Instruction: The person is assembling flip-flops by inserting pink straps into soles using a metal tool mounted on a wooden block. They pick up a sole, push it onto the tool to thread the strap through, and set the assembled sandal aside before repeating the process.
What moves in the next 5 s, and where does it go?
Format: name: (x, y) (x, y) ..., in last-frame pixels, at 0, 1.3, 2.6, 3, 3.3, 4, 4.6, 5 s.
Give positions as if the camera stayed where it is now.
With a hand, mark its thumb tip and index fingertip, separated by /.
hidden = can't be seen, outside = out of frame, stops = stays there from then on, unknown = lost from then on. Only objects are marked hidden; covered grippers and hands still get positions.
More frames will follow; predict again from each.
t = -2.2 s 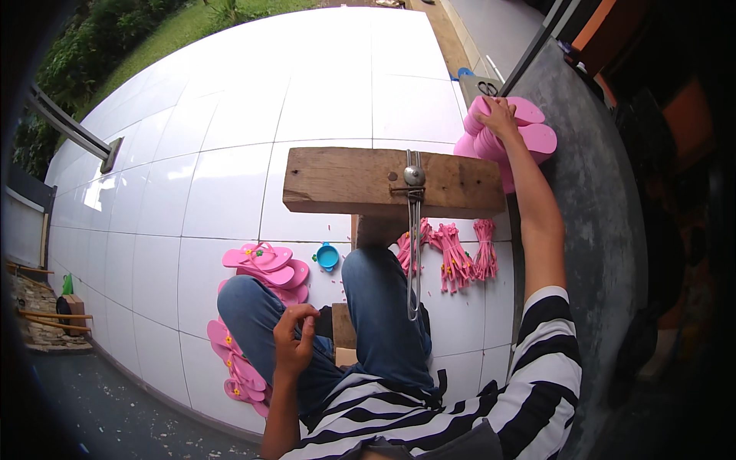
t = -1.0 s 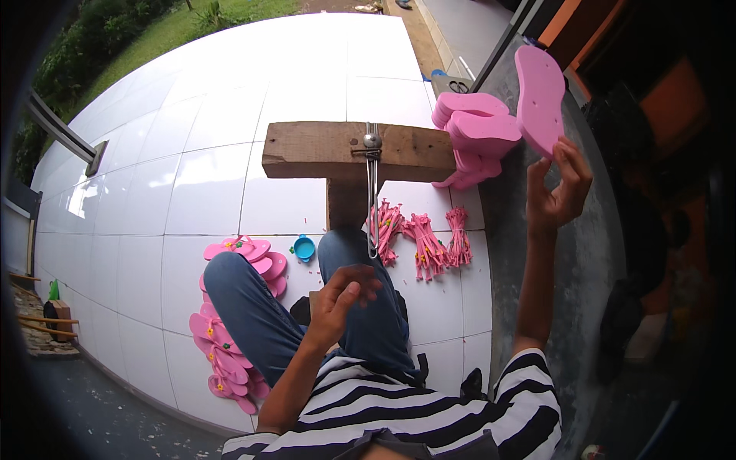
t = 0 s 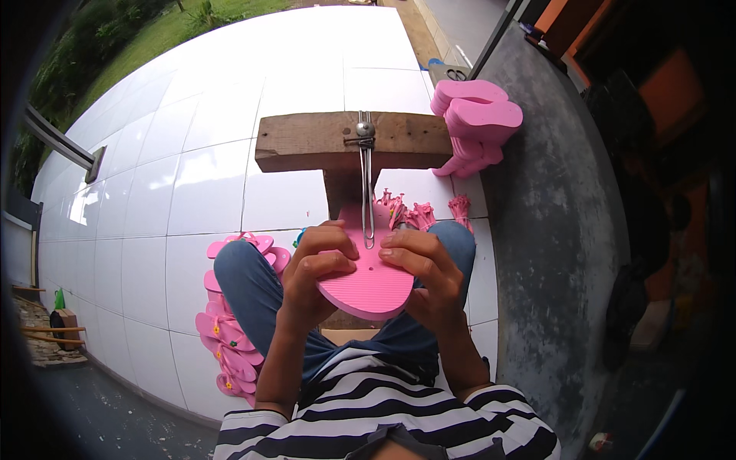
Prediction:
pink flip-flop sole: (366, 274) (358, 157) (363, 160) (355, 166) stops
pink flip-flop sole: (485, 113) (485, 113) (488, 113) (492, 226) (387, 331) (377, 262) (376, 231) (369, 173)
left hand: (372, 282)/(348, 262) (354, 149)/(312, 112) (390, 175)/(329, 148) (336, 276)/(297, 243) (369, 334)/(371, 313) (360, 260)/(343, 243) (356, 243)/(324, 233) (347, 171)/(311, 178)
right hand: (383, 278)/(386, 257) (374, 167)/(406, 174) (486, 116)/(481, 124) (456, 254)/(465, 237) (379, 326)/(388, 306) (380, 274)/(406, 247) (378, 257)/(411, 208) (372, 183)/(438, 151)

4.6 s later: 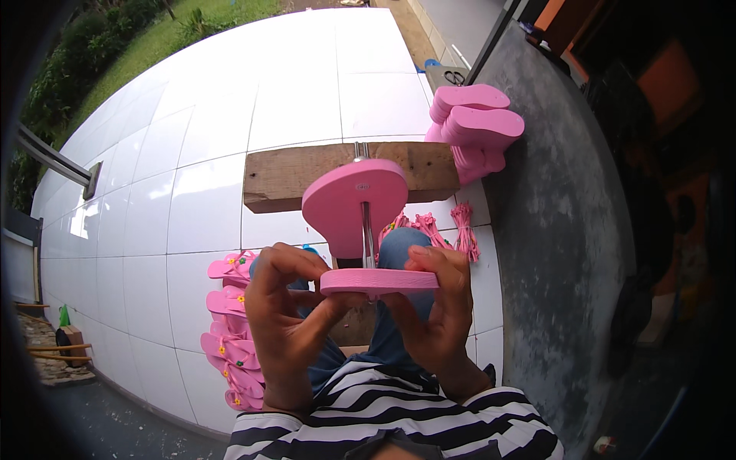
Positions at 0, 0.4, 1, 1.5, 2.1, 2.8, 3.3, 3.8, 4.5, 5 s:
pink flip-flop sole: (377, 282) (368, 214) stops
bundle of pink straps: (431, 230) (431, 230) (431, 230) (431, 230) (431, 230) (431, 230) (431, 230) (431, 253) (409, 290) (417, 303)
left hand: (356, 288)/(323, 280) (344, 207)/(305, 217) (342, 271)/(320, 241) (350, 288)/(347, 276) (362, 295)/(359, 292) (396, 314)/(391, 304) (400, 312)/(396, 299) (398, 310)/(393, 299) (409, 271)/(412, 268) (401, 267)/(413, 272)
right hand: (380, 298)/(414, 252) (372, 217)/(442, 179) (417, 252)/(418, 242) (401, 255)/(406, 253) (392, 244)/(397, 241) (444, 199)/(450, 200) (399, 237)/(410, 233) (444, 247)/(448, 244) (423, 285)/(427, 288) (411, 275)/(416, 263)

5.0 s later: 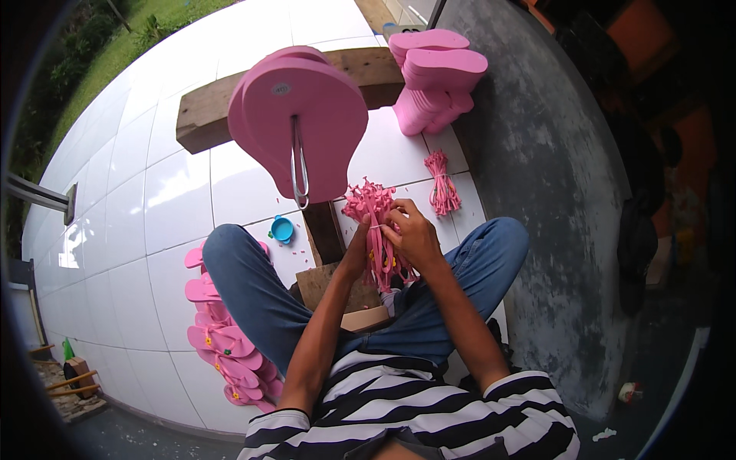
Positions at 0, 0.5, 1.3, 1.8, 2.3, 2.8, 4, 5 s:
bundle of pink straps: (379, 236) (371, 251) (396, 234) (411, 209) stops
pink flip-flop strap: hidden hidden hidden hidden hidden hidden (375, 237) (444, 270)
pink flip-flop strap: hidden hidden hidden hidden hidden (374, 238) (367, 231) (273, 349)
left hand: (374, 220)/(389, 225) (369, 242)/(371, 234) (363, 222)/(382, 226) (369, 214)/(370, 210) (386, 220)/(373, 194) (380, 236)/(365, 238) (367, 237)/(365, 228) (292, 325)/(297, 328)
right hand: (386, 227)/(389, 213) (406, 223)/(395, 219) (371, 252)/(399, 216) (392, 215)/(412, 193) (385, 212)/(382, 213) (494, 187)/(501, 171) (371, 248)/(365, 236) (449, 277)/(435, 269)

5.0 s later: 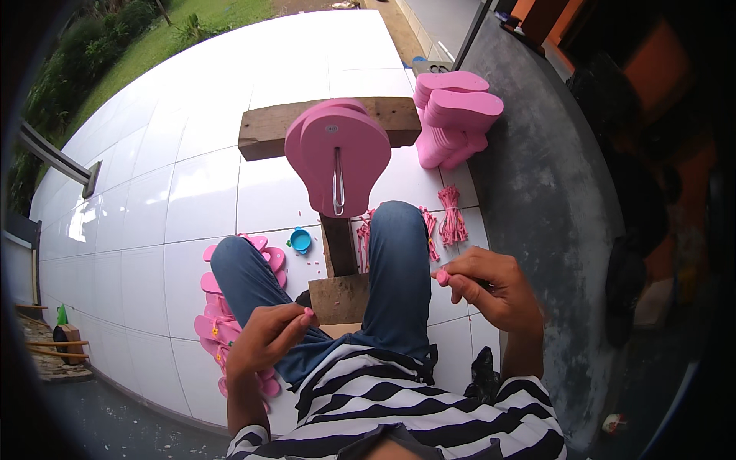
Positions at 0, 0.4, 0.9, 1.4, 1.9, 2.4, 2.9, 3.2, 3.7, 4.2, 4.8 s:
pink flip-flop sole: (343, 158) (343, 158) (343, 158) (345, 155) (340, 154) (341, 159) (344, 175) (350, 174) (376, 375) (348, 264) (390, 241)
pink flip-flop strap: (443, 277) (356, 231) (350, 230) (349, 228) (352, 208) (351, 205) (341, 202) (350, 271) (370, 398) (352, 355) (366, 284)
pink flip-flop strap: (287, 333) (361, 287) (326, 319) stops
left hand: (306, 316)/(310, 321) (363, 286)/(358, 285) (331, 230)/(334, 216) (322, 142)/(317, 102) (319, 143)/(321, 104) (320, 148)/(317, 118) (331, 173)/(326, 146) (336, 175)/(333, 153) (367, 334)/(350, 313) (344, 277)/(327, 258) (311, 261)/(298, 240)
right hand: (447, 282)/(436, 276) (364, 223)/(363, 206) (354, 221)/(356, 206) (353, 222)/(355, 209) (355, 218)/(356, 207) (356, 206)/(357, 194) (360, 203)/(371, 188) (334, 200)/(346, 151) (363, 345)/(379, 315) (348, 300)/(353, 282) (384, 244)/(388, 224)

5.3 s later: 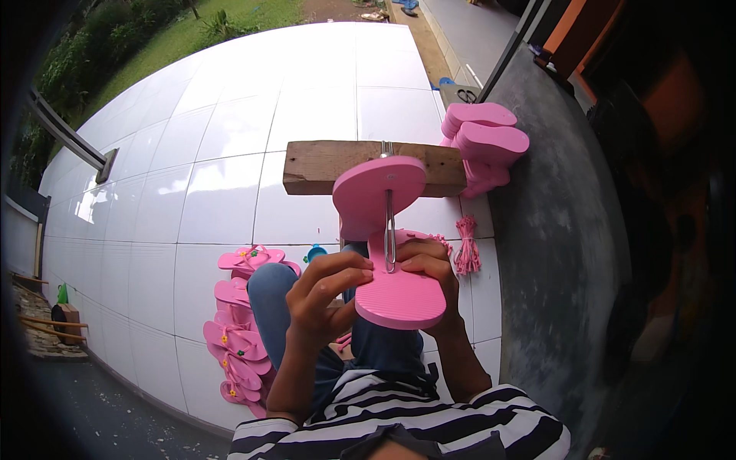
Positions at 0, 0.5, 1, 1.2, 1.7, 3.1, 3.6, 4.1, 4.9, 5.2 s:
pink flip-flop sole: (397, 282) (406, 253) (395, 179) (396, 183) (396, 183) (394, 193) (402, 205) (397, 224) (395, 282) (404, 388)
pink flip-flop strap: (399, 325) (411, 330) (376, 299) (384, 289) (364, 270) (390, 260) (390, 289) (392, 329) (382, 349) (384, 329)
left hand: (375, 286)/(365, 273) (381, 267)/(369, 254) (363, 229)/(354, 230) (381, 294)/(375, 285) (325, 289)/(318, 286) (392, 208)/(380, 187) (381, 212)/(395, 191) (389, 230)/(405, 224) (400, 278)/(398, 259) (404, 358)/(399, 330)
right hand: (382, 290)/(407, 264) (391, 269)/(430, 228) (403, 226)/(447, 202) (387, 284)/(392, 273) (426, 293)/(424, 283) (389, 252)/(388, 232) (402, 229)/(413, 178) (383, 241)/(382, 202) (376, 281)/(388, 244) (380, 351)/(390, 325)

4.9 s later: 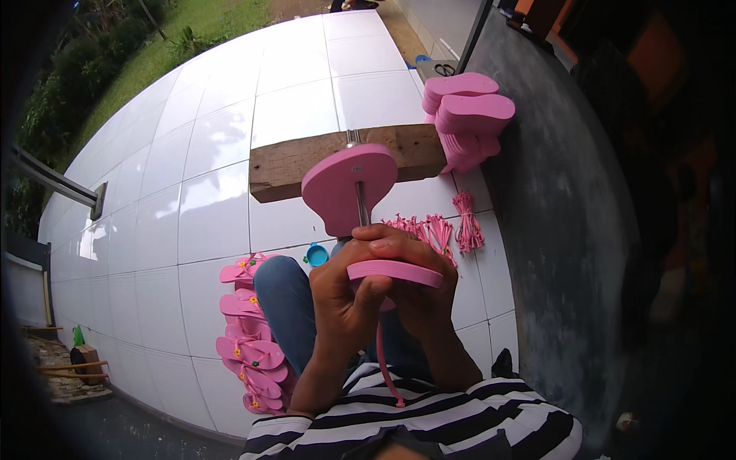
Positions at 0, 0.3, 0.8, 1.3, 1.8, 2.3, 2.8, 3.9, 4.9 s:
pink flip-flop sole: (393, 276) (416, 386) (362, 300) (358, 292) (357, 282) (352, 288) (343, 187) (339, 193) (351, 195)
pink flip-flop strap: (383, 356) (384, 333) (397, 373) (405, 380) (396, 355) (384, 324) (371, 286) (382, 255) (364, 252)
left hand: (389, 282)/(389, 256) (407, 364)/(401, 331) (350, 277)/(357, 272) (345, 266)/(343, 255) (387, 302)/(341, 282) (371, 289)/(327, 276) (335, 223)/(273, 212) (326, 232)/(287, 199) (338, 193)/(311, 174)
right hand: (367, 284)/(375, 243) (383, 355)/(390, 327) (360, 318)/(373, 306) (370, 328)/(376, 320) (382, 275)/(388, 255) (384, 279)/(396, 270) (369, 225)/(398, 210) (399, 254)/(380, 272) (374, 248)/(368, 259)

